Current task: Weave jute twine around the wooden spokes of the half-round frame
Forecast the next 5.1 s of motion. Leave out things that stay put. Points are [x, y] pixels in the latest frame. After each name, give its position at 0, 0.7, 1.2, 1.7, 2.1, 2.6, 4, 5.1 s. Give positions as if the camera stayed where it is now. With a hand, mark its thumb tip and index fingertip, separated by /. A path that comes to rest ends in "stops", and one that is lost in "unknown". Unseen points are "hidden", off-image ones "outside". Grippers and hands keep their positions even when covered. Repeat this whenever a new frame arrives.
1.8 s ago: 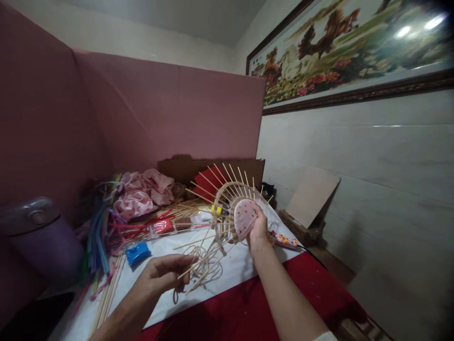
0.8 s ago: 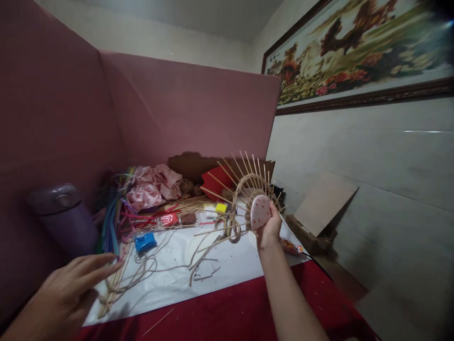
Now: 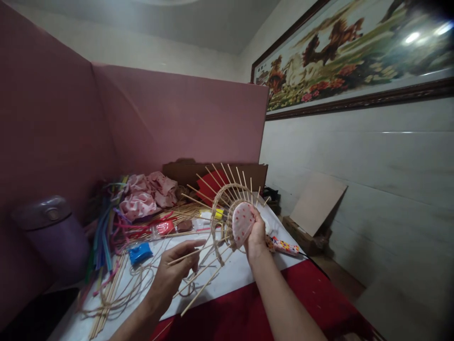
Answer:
half-round spoked wooden frame with pink base: [235, 216] [238, 217] [240, 214] [238, 215] [233, 216] [234, 215] [210, 213] [221, 221]
jute twine: [144, 281] [139, 282] [136, 280] [139, 280] [138, 281] [137, 283] [166, 301] [122, 299]
left hand: [200, 252]/[203, 242] [195, 258]/[196, 252] [191, 255]/[190, 259] [199, 270]/[200, 270] [206, 273]/[213, 275] [204, 272]/[210, 271] [178, 237]/[179, 234] [174, 250]/[180, 241]
right hand: [251, 208]/[247, 207] [254, 207]/[250, 207] [258, 206]/[254, 206] [256, 206]/[255, 206] [251, 208]/[250, 207] [253, 208]/[251, 207] [232, 199]/[230, 200] [228, 215]/[228, 214]

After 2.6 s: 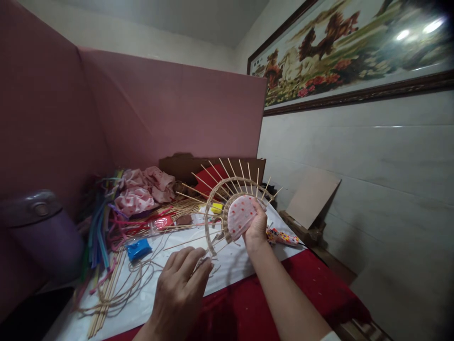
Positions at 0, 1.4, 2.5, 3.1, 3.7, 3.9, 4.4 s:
half-round spoked wooden frame with pink base: [235, 208] [210, 206] [221, 214] [238, 204] [241, 203] [241, 204] [236, 207]
jute twine: [138, 278] [169, 295] [122, 295] [123, 295] [128, 292] [134, 283] [135, 282]
left hand: [207, 265]/[213, 264] [179, 231]/[180, 227] [175, 243]/[181, 235] [187, 248]/[183, 250] [191, 252]/[192, 257] [195, 263]/[204, 263] [203, 270]/[211, 273]
right hand: [254, 200]/[251, 200] [233, 191]/[231, 192] [229, 208]/[229, 207] [250, 198]/[248, 196] [252, 196]/[251, 196] [251, 197]/[249, 196] [247, 199]/[245, 198]

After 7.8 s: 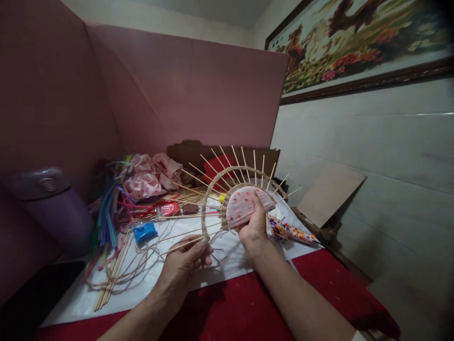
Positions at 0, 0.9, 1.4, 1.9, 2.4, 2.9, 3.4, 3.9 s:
half-round spoked wooden frame with pink base: [238, 200] [239, 198] [245, 196] [250, 197] [235, 203] [223, 211] [232, 205] [231, 205]
jute twine: [141, 262] [140, 262] [125, 274] [117, 277] [135, 268] [138, 265] stops
left hand: [209, 240]/[207, 240] [209, 243]/[211, 243] [187, 235]/[189, 233] [179, 230]/[178, 228] [204, 238]/[200, 240] [205, 250]/[204, 241] [207, 245]/[207, 246] [207, 250]/[208, 265]
right hand: [254, 192]/[249, 191] [258, 190]/[254, 189] [260, 188]/[259, 186] [264, 189]/[262, 188] [249, 192]/[245, 192] [235, 198]/[231, 198] [246, 193]/[242, 194] [245, 194]/[243, 194]

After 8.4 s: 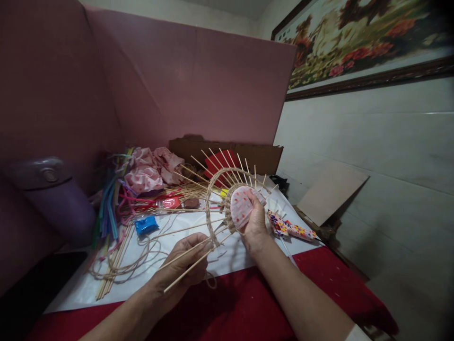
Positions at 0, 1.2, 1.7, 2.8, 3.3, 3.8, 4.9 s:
left hand: [212, 242]/[208, 251] [212, 246]/[213, 246] [213, 247]/[214, 249] [208, 259]/[214, 243] [207, 258]/[214, 246] [206, 255]/[214, 245] [209, 255]/[217, 243]

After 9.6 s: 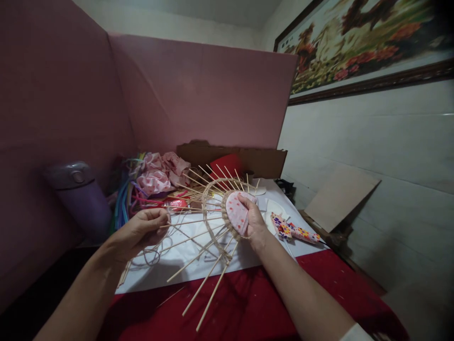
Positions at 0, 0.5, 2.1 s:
jute twine: [154, 250] [140, 241] [148, 254]
left hand: [171, 218]/[164, 226] [193, 219]/[182, 228] [204, 233]/[208, 234]
right hand: [237, 197]/[234, 198] [230, 201]/[226, 202] [242, 197]/[239, 198]

